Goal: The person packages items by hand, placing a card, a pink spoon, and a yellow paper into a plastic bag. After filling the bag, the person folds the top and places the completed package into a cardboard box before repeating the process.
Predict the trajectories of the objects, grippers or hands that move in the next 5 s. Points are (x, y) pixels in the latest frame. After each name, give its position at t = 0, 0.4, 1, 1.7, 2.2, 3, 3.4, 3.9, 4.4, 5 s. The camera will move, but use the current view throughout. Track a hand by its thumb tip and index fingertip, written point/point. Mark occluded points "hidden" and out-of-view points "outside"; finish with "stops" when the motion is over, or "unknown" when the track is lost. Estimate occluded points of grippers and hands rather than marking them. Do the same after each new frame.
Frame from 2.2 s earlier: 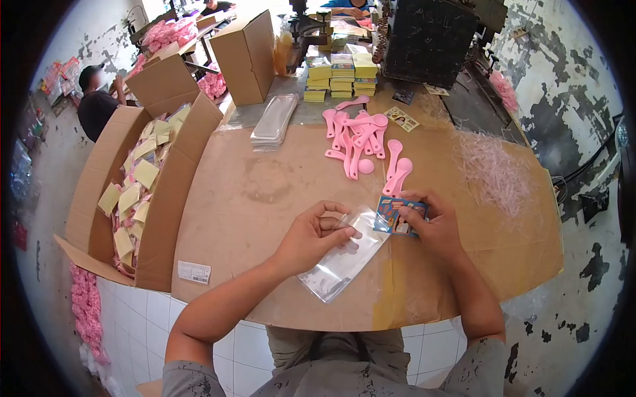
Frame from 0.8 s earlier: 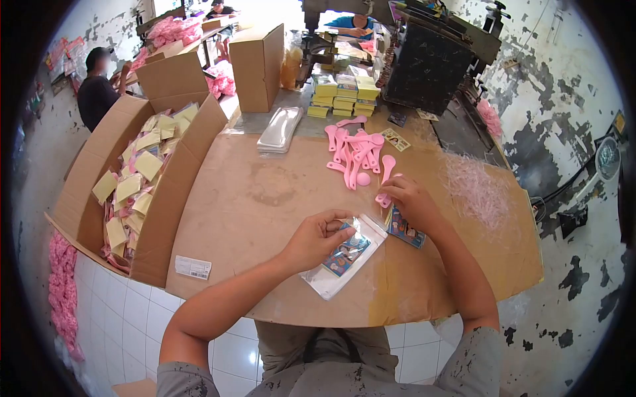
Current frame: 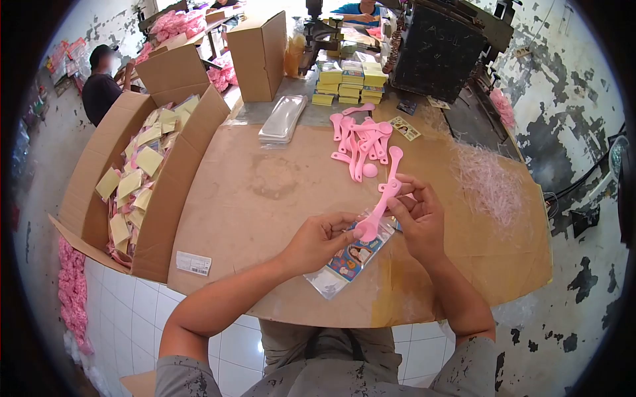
blue picture card with yellow back: (353, 255) (357, 260) (363, 254) (352, 268) (352, 251) (364, 246) (358, 255) (359, 252) (367, 242) (366, 243)
pink plastic spoon: (379, 211) (348, 259) (348, 244) (351, 232) (352, 226) (362, 222) (350, 232) (350, 231) (357, 262) (356, 266)
clear plastic bag: (350, 258) (351, 257) (360, 247) (354, 255) (355, 242) (363, 240) (355, 246) (357, 247) (364, 241) (363, 242)
left hand: (359, 233)/(366, 221) (361, 236)/(370, 222) (359, 240)/(372, 217) (358, 241)/(359, 214) (347, 217)/(355, 198) (348, 214)/(357, 203) (335, 203)/(346, 207) (329, 196)/(335, 187) (354, 222)/(362, 215) (347, 227)/(358, 216)
right hand: (389, 204)/(393, 179) (378, 227)/(372, 222) (382, 231)/(383, 219) (370, 228)/(371, 211) (496, 193)/(491, 187) (376, 232)/(369, 215) (370, 246)/(365, 229) (372, 242)/(369, 225) (384, 225)/(379, 214) (391, 224)/(384, 221)

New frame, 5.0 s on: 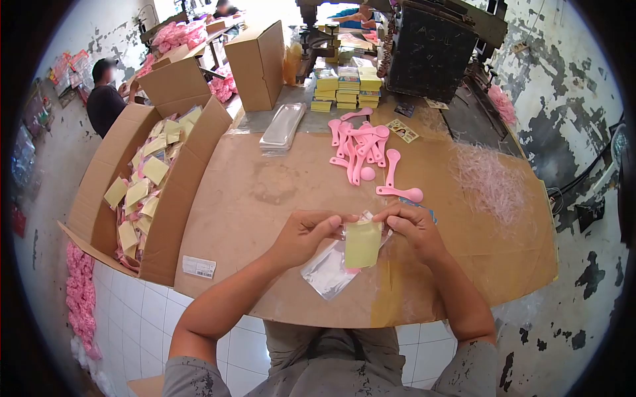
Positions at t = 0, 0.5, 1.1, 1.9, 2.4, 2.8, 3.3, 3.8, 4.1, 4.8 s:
blue picture card with yellow back: (362, 244) (360, 239) (165, 142) hidden hidden hidden hidden hidden hidden hidden
pink plastic spoon: (355, 267) (353, 264) (183, 126) (162, 169) stops
clear plastic bag: (362, 244) (360, 240) (171, 136) (158, 167) stops
blue picture card with yellow back: (412, 219) (412, 219) (412, 219) (390, 232) (388, 218) (388, 222) (347, 246) (342, 242) (346, 244) (339, 265)
pink plastic spoon: (399, 193) (399, 193) (399, 193) (399, 193) (399, 193) (399, 193) (399, 193) (388, 180) (386, 195) (344, 253)
clear plastic bag: (329, 272) (329, 272) (329, 272) (346, 257) (347, 255) (344, 255) (342, 256) (336, 253) (339, 254) (340, 257)
left hand: (342, 228)/(352, 218) (344, 225)/(352, 211) (232, 155)/(241, 138) (345, 232)/(343, 227) (340, 218)/(339, 199) (351, 234)/(350, 209) (352, 235)/(355, 215) (347, 225)/(350, 210) (351, 231)/(355, 213) (349, 227)/(357, 219)
right hand: (386, 225)/(379, 222) (377, 229)/(372, 210) (422, 207)/(422, 193) (403, 227)/(400, 220) (398, 213)/(397, 206) (400, 214)/(395, 200) (376, 235)/(373, 231) (390, 180)/(388, 165) (396, 182)/(400, 157) (376, 216)/(371, 206)

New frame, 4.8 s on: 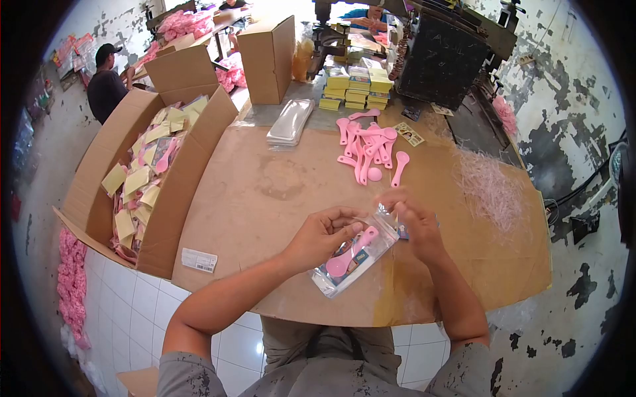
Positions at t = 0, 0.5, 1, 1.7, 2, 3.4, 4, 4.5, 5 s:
blue picture card with yellow back: (348, 263) (335, 277) (356, 266) (402, 239) (368, 235) (361, 238) (365, 238) stops
pink plastic spoon: (352, 252) (340, 266) (403, 253) (420, 194) hidden (362, 213) (369, 211) stops
clear plastic bag: (352, 255) (350, 259) (381, 249) (399, 227) (368, 226) (360, 234) (364, 235) stops
left hand: (359, 226)/(366, 218) (361, 238)/(374, 223) (371, 255)/(385, 224) (412, 187)/(419, 162) (387, 201)/(386, 183) (362, 200)/(368, 195) (362, 208)/(369, 199) stops
right hand: (387, 216)/(382, 206) (387, 229)/(381, 220) (415, 234)/(413, 230) (432, 172)/(439, 156) (402, 180)/(404, 172) (440, 196)/(434, 183) (383, 214)/(378, 204) (392, 207)/(384, 205) (386, 211)/(381, 194)

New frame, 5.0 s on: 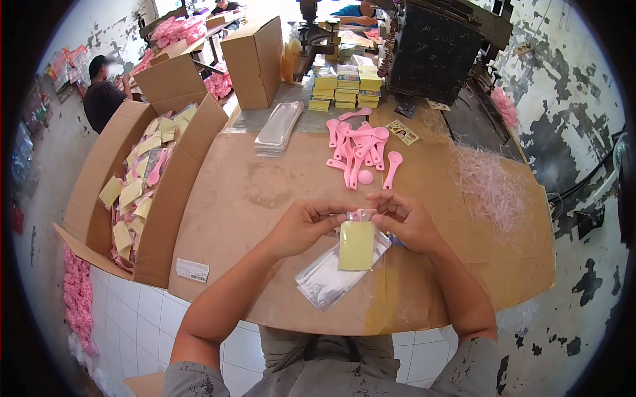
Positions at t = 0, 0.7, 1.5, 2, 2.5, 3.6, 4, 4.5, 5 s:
blue picture card with yellow back: (356, 245) (210, 109) hidden hidden hidden hidden hidden hidden hidden
clear plastic bag: (356, 243) (208, 112) hidden hidden hidden hidden hidden hidden hidden
blue picture card with yellow back: (409, 234) (409, 234) (414, 227) (383, 237) (391, 219) (356, 243) (355, 236) (356, 239) (359, 256)
pink plastic spoon: (392, 170) (392, 170) (392, 170) (392, 170) (392, 170) (392, 170) (392, 170) (405, 184) (388, 210)
clear plastic bag: (331, 278) (331, 278) (340, 263) (334, 262) (339, 264) (339, 263) (336, 258) (338, 257) (349, 263)
left hand: (345, 217)/(356, 209) (204, 146)/(220, 132) (352, 239)/(347, 229) (338, 209)/(337, 206) (353, 226)/(353, 208) (357, 235)/(357, 209) (356, 235)/(361, 215) (358, 236)/(363, 226) (365, 248)/(372, 236)
right hand: (374, 218)/(369, 200) (409, 206)/(405, 189) (423, 211)/(418, 212) (401, 225)/(395, 221) (406, 210)/(401, 201) (376, 239)/(375, 225) (390, 203)/(383, 195) (401, 183)/(401, 167) (391, 202)/(404, 173)

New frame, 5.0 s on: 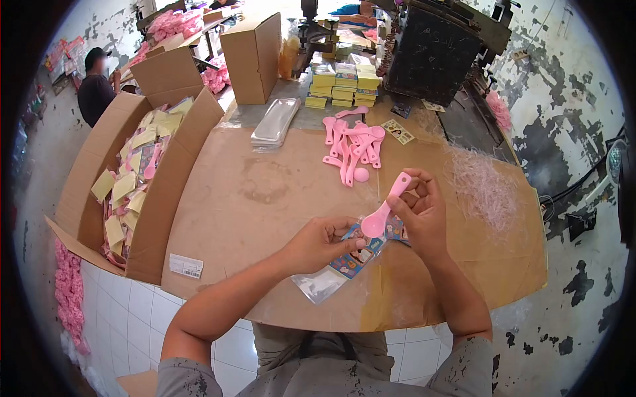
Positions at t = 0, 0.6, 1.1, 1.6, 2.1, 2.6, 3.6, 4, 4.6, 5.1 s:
blue picture card with yellow back: (356, 252) (359, 257) (368, 253) (360, 266) (345, 272) (346, 263) (350, 250) (350, 248) (362, 251) (382, 232)
pink plastic spoon: (386, 206) (353, 262) (371, 240) (364, 241) (350, 267) (337, 288) (339, 274) (341, 273) (353, 274) (364, 255)
clear plastic bag: (349, 258) (350, 260) (364, 254) (360, 259) (345, 268) (346, 258) (350, 247) (350, 246) (362, 247) (382, 231)
left hand: (362, 244)/(369, 232) (364, 247)/(371, 228) (365, 244)/(374, 225) (361, 234)/(371, 220) (355, 241)/(354, 218) (351, 230)/(356, 204) (352, 228)/(357, 215) (348, 219)/(356, 214) (353, 227)/(360, 216) (354, 228)/(361, 215)
right hand: (390, 199)/(402, 170) (384, 243)/(375, 239) (380, 229)/(380, 219) (372, 221)/(374, 207) (358, 222)/(359, 213) (496, 186)/(491, 179) (510, 184)/(497, 174) (497, 183)/(495, 170) (374, 213)/(376, 199) (415, 185)/(405, 191)

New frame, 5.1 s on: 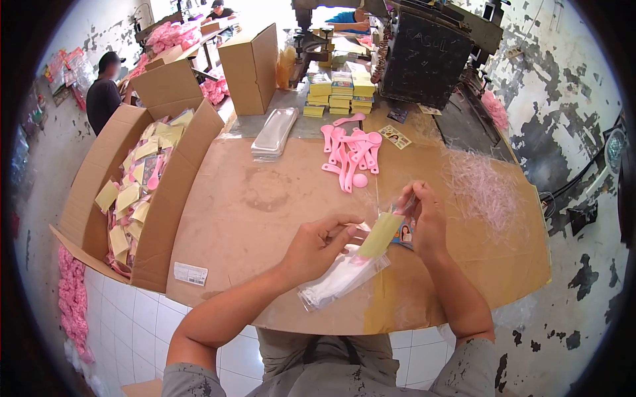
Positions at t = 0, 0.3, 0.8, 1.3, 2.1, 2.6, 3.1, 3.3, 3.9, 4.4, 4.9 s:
blue picture card with yellow back: (381, 235) (367, 255) (360, 244) (362, 244) (362, 246) (360, 246) (359, 233) (356, 228) hidden hidden hidden
pink plastic spoon: (364, 258) (361, 278) (356, 267) (357, 265) (356, 267) (355, 272) (355, 259) (352, 262) hidden hidden hidden
clear plastic bag: (381, 234) (367, 249) (360, 245) (362, 245) (362, 247) (360, 248) (359, 236) (356, 232) hidden hidden hidden
blue picture card with yellow back: (404, 233) (404, 233) (404, 233) (404, 233) (404, 233) (404, 233) (404, 233) (404, 233) (404, 233) (406, 229) (391, 241)
clear plastic bag: (338, 280) (338, 280) (338, 280) (338, 280) (338, 280) (338, 280) (338, 280) (338, 280) (334, 272) (344, 262) (341, 262)
left hand: (353, 232)/(360, 220) (359, 240)/(363, 221) (354, 228)/(353, 218) (348, 225)/(351, 219) (341, 229)/(350, 221) (345, 228)/(348, 221) (344, 216)/(346, 201) (338, 232)/(345, 216) (349, 254)/(353, 225) (348, 237)/(347, 233) (349, 238)/(348, 229)
right hand: (411, 188)/(402, 194) (390, 202)/(381, 204) (374, 226)/(369, 216) (378, 228)/(373, 221) (384, 228)/(378, 224) (381, 229)/(376, 223) (373, 236)/(366, 219) (378, 229)/(372, 212) (371, 262)/(367, 255) (411, 221)/(412, 211) (398, 232)/(392, 230)

